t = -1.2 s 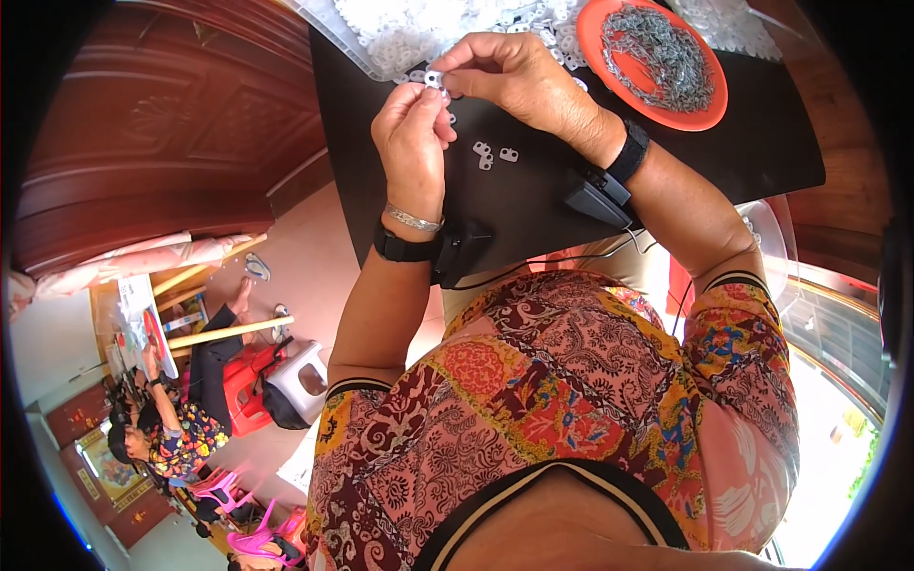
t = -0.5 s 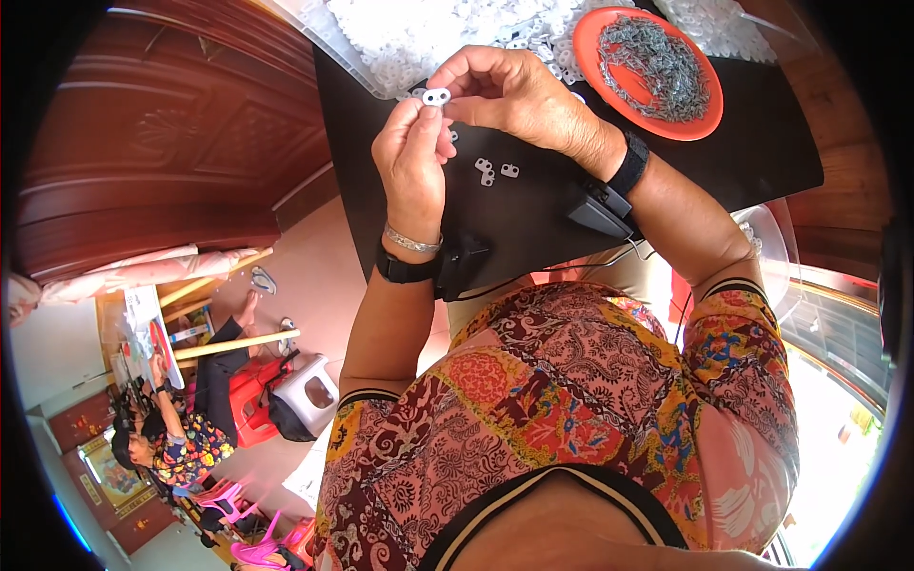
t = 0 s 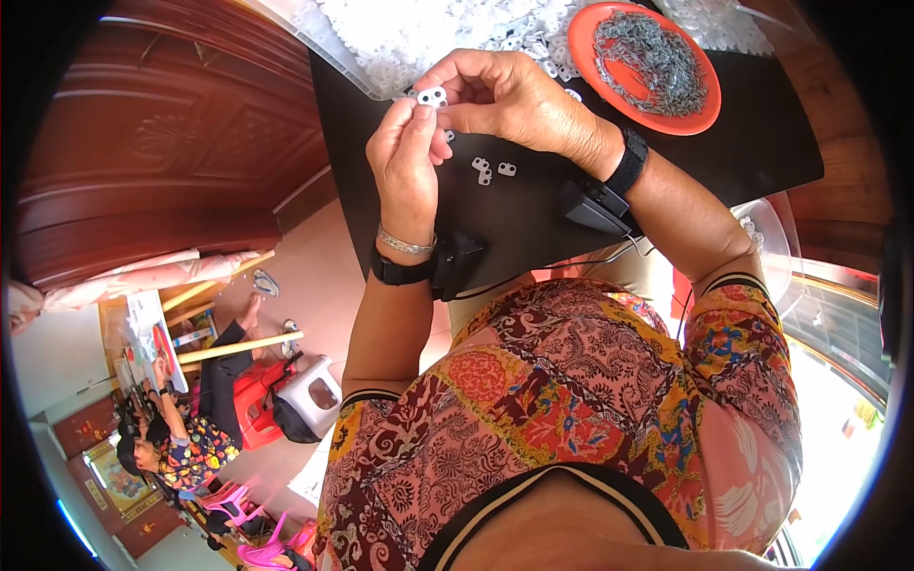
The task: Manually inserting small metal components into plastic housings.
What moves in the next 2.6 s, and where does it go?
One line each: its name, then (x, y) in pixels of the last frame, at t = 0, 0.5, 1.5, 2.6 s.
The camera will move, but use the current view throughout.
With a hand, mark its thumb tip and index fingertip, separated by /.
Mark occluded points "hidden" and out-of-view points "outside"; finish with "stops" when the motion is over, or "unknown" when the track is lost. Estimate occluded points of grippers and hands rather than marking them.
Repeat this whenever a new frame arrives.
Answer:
small white two-hole plastic housing: (431, 97) (421, 100) (442, 230) hidden
left hand: (422, 103)/(442, 116) (414, 117)/(411, 97) (433, 252)/(421, 208) (411, 205)/(426, 197)
right hand: (439, 122)/(418, 95) (440, 122)/(405, 94) (458, 254)/(431, 226) outside

